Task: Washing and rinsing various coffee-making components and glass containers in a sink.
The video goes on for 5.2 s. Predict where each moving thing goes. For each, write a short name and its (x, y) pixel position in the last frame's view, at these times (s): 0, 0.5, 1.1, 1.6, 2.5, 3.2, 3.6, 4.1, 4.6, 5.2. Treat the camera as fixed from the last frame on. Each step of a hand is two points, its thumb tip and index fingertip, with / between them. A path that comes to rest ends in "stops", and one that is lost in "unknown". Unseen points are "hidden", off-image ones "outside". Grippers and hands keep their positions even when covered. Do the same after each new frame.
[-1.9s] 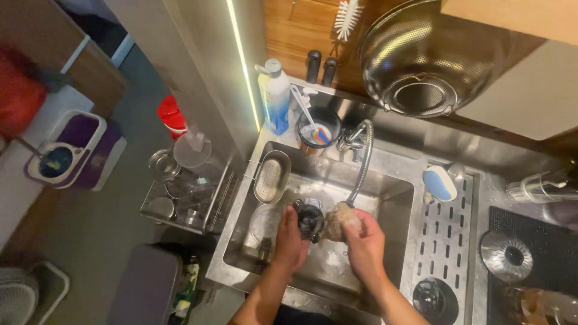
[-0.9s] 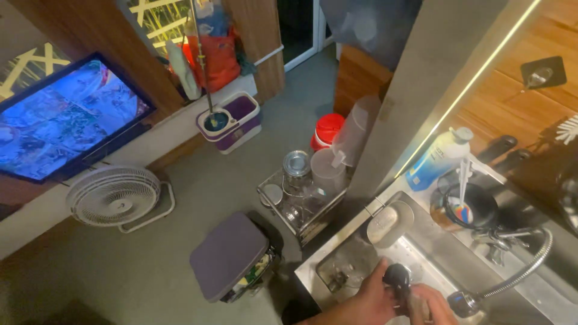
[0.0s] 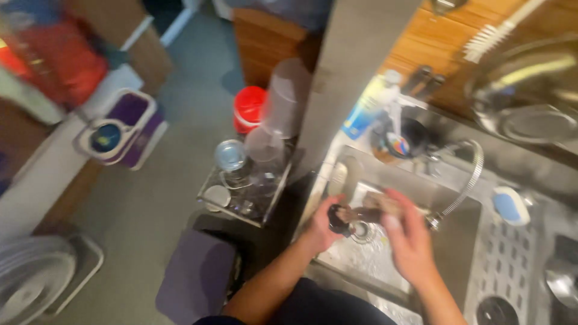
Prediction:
black round coffee maker part: (340, 218) hidden hidden hidden (338, 200) (334, 232) (369, 246) (372, 252) (382, 255) (380, 248)
beige scrubbing cloth: (384, 206) (363, 208) (357, 219) (375, 212) (396, 193) (393, 141) stops
left hand: (331, 197)/(344, 197) (351, 197)/(365, 198) (349, 193)/(368, 201) (365, 196)/(378, 198) (322, 178)/(343, 181) (334, 212)/(340, 214) (370, 228)/(371, 236) (365, 235)/(371, 237) (370, 239)/(375, 244) (371, 234)/(384, 241)
right hand: (384, 217)/(387, 196) (357, 207)/(367, 190) (362, 223)/(364, 203) (370, 214)/(386, 201) (392, 183)/(393, 179) (398, 243)/(390, 240) (388, 244)/(393, 243) (395, 265)/(412, 255) (385, 266)/(383, 263) (402, 272)/(390, 280)

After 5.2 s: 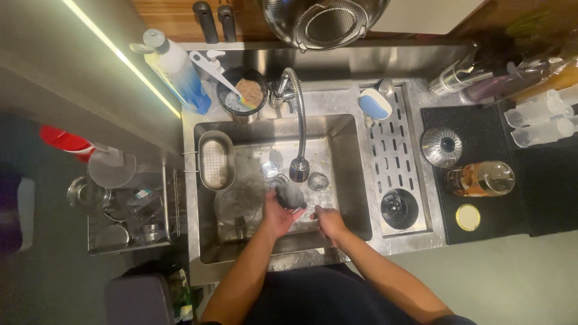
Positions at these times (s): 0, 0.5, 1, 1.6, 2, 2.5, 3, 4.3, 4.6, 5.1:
black round coffee maker part: (289, 197) (259, 204) (261, 209) (301, 209) (310, 207) (305, 202) (311, 194) (305, 203) (363, 223) (378, 236)
left hand: (274, 189)/(291, 188) (265, 205)/(257, 196) (246, 209)/(256, 203) (287, 200)/(290, 199) (298, 203)/(297, 202) (283, 196)/(288, 196) (270, 201)/(275, 197) (272, 212)/(273, 209) (309, 212)/(307, 206) (292, 202)/(292, 199)
right hand: (316, 207)/(311, 219) (294, 205)/(289, 206) (272, 180)/(280, 188) (310, 196)/(299, 202) (315, 193)/(304, 200) (312, 187)/(297, 202) (305, 203)/(311, 183) (308, 218)/(300, 195) (354, 232)/(365, 205) (367, 245)/(381, 220)

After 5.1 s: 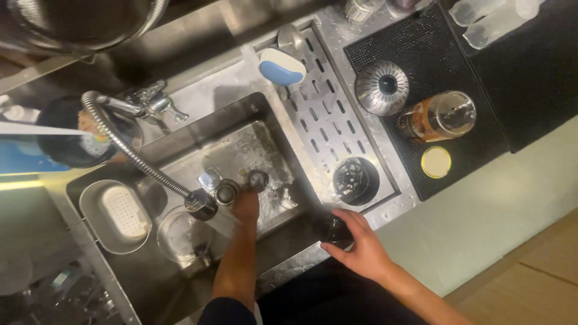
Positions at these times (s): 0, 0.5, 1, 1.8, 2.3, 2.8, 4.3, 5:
black round coffee maker part: (335, 231) (286, 227) (282, 224) (288, 222) (292, 212) (297, 205) (297, 234) (300, 229)
small metal filter basket: (257, 181) (230, 230) (232, 224) (230, 227) (235, 212) (232, 219) (280, 233) (285, 228)
left hand: (253, 193)/(252, 189) (233, 240)/(229, 235) (229, 229)/(225, 222) (236, 218)/(222, 208) (220, 204)/(238, 198) (243, 213)/(223, 209) (286, 237)/(278, 208) (308, 255)/(259, 214)
right hand: (325, 246)/(334, 210) (283, 242)/(288, 204) (275, 241)/(281, 208) (279, 238)/(287, 205) (285, 225)/(294, 197) (295, 212)/(295, 195) (310, 251)/(295, 203) (310, 218)/(289, 203)

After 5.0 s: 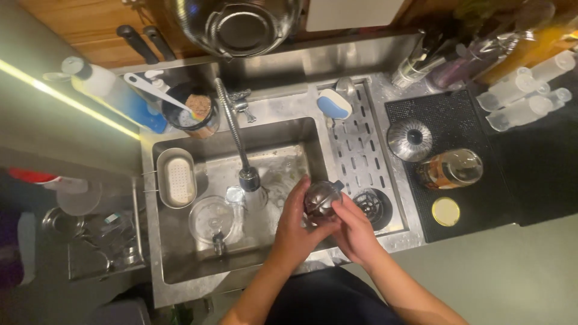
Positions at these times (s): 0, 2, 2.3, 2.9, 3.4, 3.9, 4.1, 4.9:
black round coffee maker part: (329, 206) hidden (447, 191) stops
beige scrubbing cloth: (199, 106) (199, 106) (199, 106) (199, 106) (199, 106) (193, 128) (190, 139) (175, 195)
small metal filter basket: (320, 199) hidden (436, 192) stops
clear round container with spout: (213, 221) (206, 221) (234, 205) (254, 206) (246, 198) (213, 202) (189, 197) (197, 190)
left hand: (333, 221)/(306, 178) (214, 227)/(212, 226) (230, 217)/(230, 217) (253, 213)/(245, 204) (245, 200)/(239, 201) (218, 230)/(210, 194) (189, 215)/(177, 191) (168, 196)/(183, 188)

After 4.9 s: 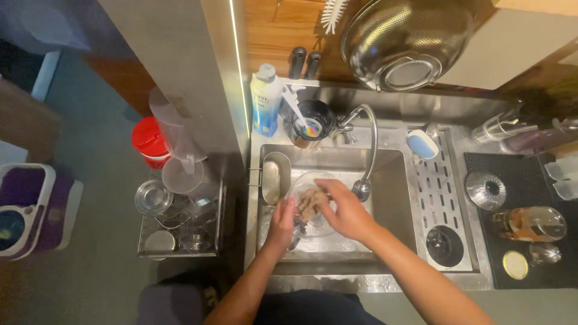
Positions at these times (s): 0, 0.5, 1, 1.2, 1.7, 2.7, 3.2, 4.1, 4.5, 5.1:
beige scrubbing cloth: (311, 203) (309, 223) (312, 204) (322, 190) (311, 209) (322, 202) (311, 195) (340, 205) (325, 212) (336, 212)
clear round container with spout: (313, 203) (321, 203) (324, 200) (326, 202) (323, 202) (314, 227) (312, 221) (308, 191) (296, 188) (290, 189)
left hand: (291, 202)/(296, 199) (304, 210)/(297, 198) (312, 212)/(307, 196) (313, 213)/(305, 196) (326, 222)/(308, 190) (312, 225)/(309, 204) (309, 226)/(303, 192) (286, 191)/(279, 174) (275, 189)/(276, 182) (267, 190)/(268, 180)
right hand: (320, 200)/(318, 185) (305, 226)/(303, 217) (314, 219)/(307, 205) (329, 207)/(325, 200) (319, 220)/(310, 210) (333, 206)/(324, 193) (323, 200)/(327, 187) (334, 205)/(335, 195) (325, 218)/(322, 202) (337, 212)/(342, 203)

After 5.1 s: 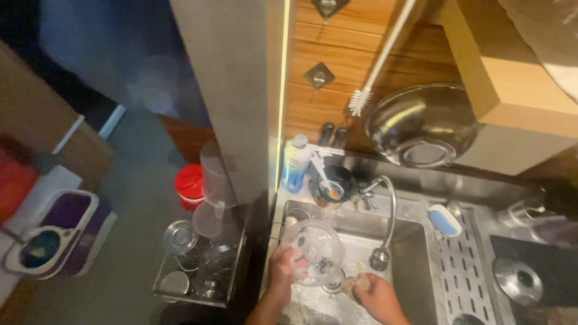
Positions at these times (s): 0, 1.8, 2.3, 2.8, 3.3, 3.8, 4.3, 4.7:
beige scrubbing cloth: (356, 285) (341, 196) stops
clear round container with spout: (312, 252) hidden (386, 299) (373, 291) (362, 284) (385, 301) (386, 274) (397, 277)

